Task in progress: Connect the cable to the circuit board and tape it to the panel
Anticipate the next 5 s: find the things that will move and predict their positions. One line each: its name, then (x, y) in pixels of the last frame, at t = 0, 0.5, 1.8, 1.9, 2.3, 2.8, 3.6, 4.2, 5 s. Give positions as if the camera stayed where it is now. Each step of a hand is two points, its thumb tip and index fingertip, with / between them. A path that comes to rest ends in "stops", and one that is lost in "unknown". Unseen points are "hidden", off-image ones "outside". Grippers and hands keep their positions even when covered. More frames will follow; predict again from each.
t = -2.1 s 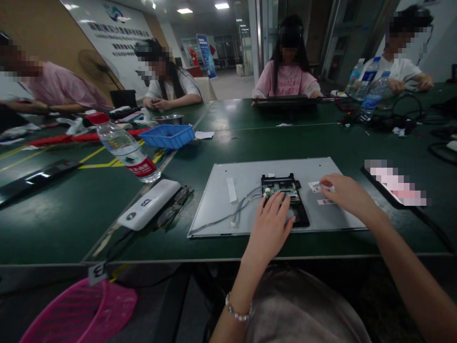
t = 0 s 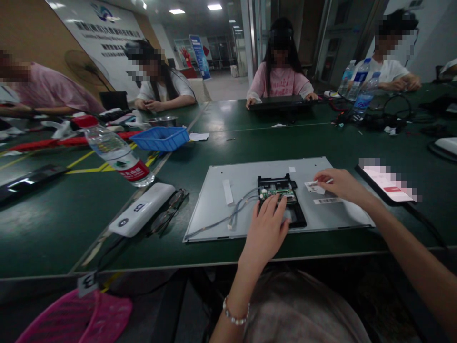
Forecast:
small white tape piece: (291, 170) (291, 170) (283, 175) stops
short translucent tape strip: (314, 187) (314, 189) (314, 189) (314, 189) (314, 189) (314, 189) (307, 203) (303, 203) (305, 207)
right hand: (320, 184)/(314, 184) (298, 176)/(293, 172) (283, 177)/(280, 180) (282, 178)/(279, 180) (283, 178)/(279, 181) (312, 179)/(306, 175) (313, 200)/(309, 199) (308, 206)/(303, 203) (314, 215)/(302, 211)

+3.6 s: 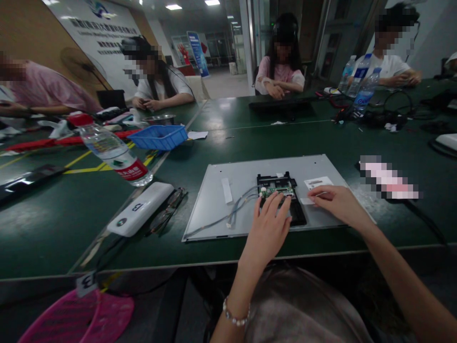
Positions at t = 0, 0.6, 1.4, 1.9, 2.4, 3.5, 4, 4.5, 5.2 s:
long white tape strip: (226, 191) (226, 191) (226, 191) (226, 191) (226, 189) (239, 206) (239, 206) (239, 207) (237, 204)
left hand: (289, 219)/(292, 199) (308, 223)/(307, 207) (307, 225)/(307, 207) (226, 182)/(226, 169) (222, 176)/(223, 177) (239, 208)/(240, 200) (240, 211)/(238, 198) (241, 212)/(241, 199) (252, 222)/(253, 206)
right hand: (313, 198)/(308, 197) (308, 204)/(303, 202) (313, 214)/(302, 210) (315, 213)/(307, 207) (315, 212)/(308, 207) (245, 244)/(241, 226) (248, 246)/(242, 227) (253, 244)/(243, 230) (293, 224)/(283, 215)

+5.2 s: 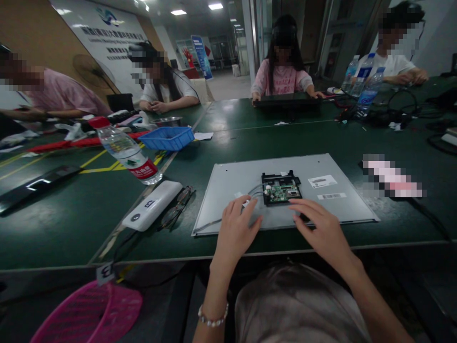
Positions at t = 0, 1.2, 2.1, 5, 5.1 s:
long white tape strip: (243, 199) (237, 180) (236, 186) stops
small white tape piece: (284, 173) (284, 173) (297, 165) (296, 170) (296, 170)
left hand: (257, 217)/(259, 201) (255, 198)/(255, 188) (289, 211)/(288, 193) unknown
right hand: (297, 218)/(287, 210) (322, 190)/(312, 182) (303, 165)/(296, 165) (297, 170)/(297, 171) (298, 169)/(297, 170)

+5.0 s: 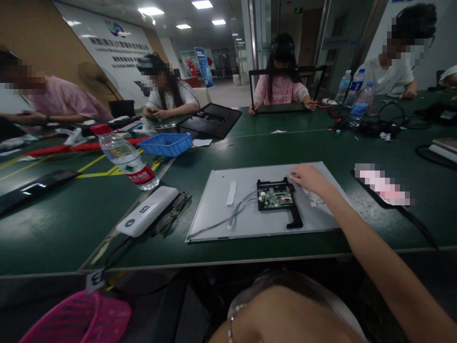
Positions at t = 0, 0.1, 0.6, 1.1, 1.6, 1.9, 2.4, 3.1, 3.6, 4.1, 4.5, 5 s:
small white tape piece: (291, 178) (291, 178) (285, 175) (281, 180) stops
short translucent tape strip: (308, 192) (308, 192) (308, 192) (308, 192) (308, 192) (308, 190) (310, 191) (302, 201) (300, 206) stops
right hand: (292, 178)/(292, 178) (293, 177)/(292, 178) (285, 173)/(281, 174) (280, 182)/(278, 185) (292, 177)/(287, 176) (309, 185)/(307, 183) (317, 194)/(312, 192) (305, 201)/(304, 200) (301, 205)/(302, 203) (303, 209)/(298, 208) (305, 212)/(299, 208) (308, 212)/(301, 208)

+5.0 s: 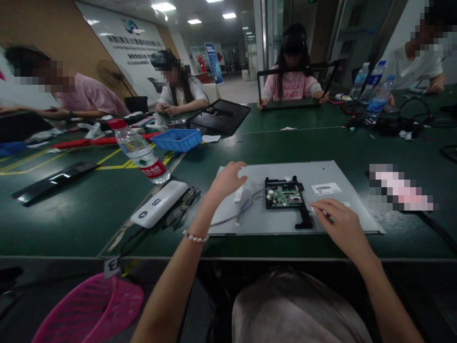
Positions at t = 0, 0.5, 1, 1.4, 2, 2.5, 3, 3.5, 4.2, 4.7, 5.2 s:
long white tape strip: (239, 192) (246, 184) (253, 203) (255, 205) (254, 203) (251, 200) (249, 196) stops
short translucent tape strip: (310, 208) (310, 208) (310, 208) (310, 208) (310, 208) (310, 208) (310, 208) (311, 206) (310, 205) (311, 205) (318, 202)
left hand: (245, 178)/(248, 169) (239, 169)/(243, 169) (246, 191)/(248, 187) (252, 204)/(252, 199) (257, 210)/(253, 195) (256, 209)/(248, 189) (252, 208)/(255, 206) (241, 200)/(244, 199) stops
right hand: (318, 212)/(310, 208) (319, 213)/(310, 208) (318, 213)/(309, 209) (319, 213)/(309, 208) (319, 213)/(310, 208) (319, 213)/(311, 208) (320, 211)/(312, 206) (320, 209)/(315, 198) (317, 211)/(314, 208) (315, 211)/(310, 205) (326, 204)/(323, 198)

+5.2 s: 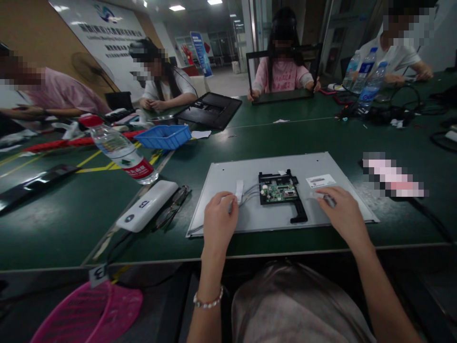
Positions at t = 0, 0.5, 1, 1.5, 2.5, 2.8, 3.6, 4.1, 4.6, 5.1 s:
short translucent tape strip: (313, 195) (311, 194) (315, 194) (307, 193) (306, 193) (305, 193) (304, 193) stops
left hand: (235, 201)/(239, 199) (235, 201)/(240, 199) (236, 202)/(241, 200) (239, 202)/(245, 199) (292, 208)/(291, 192) (292, 209)/(291, 191) (296, 213)/(297, 196) stops
right hand: (320, 198)/(317, 191) (321, 201)/(313, 198) (318, 201)/(312, 190) (312, 206)/(304, 191) (317, 204)/(306, 190) (317, 205)/(305, 191) (314, 204)/(302, 193) (312, 206)/(300, 196) stops

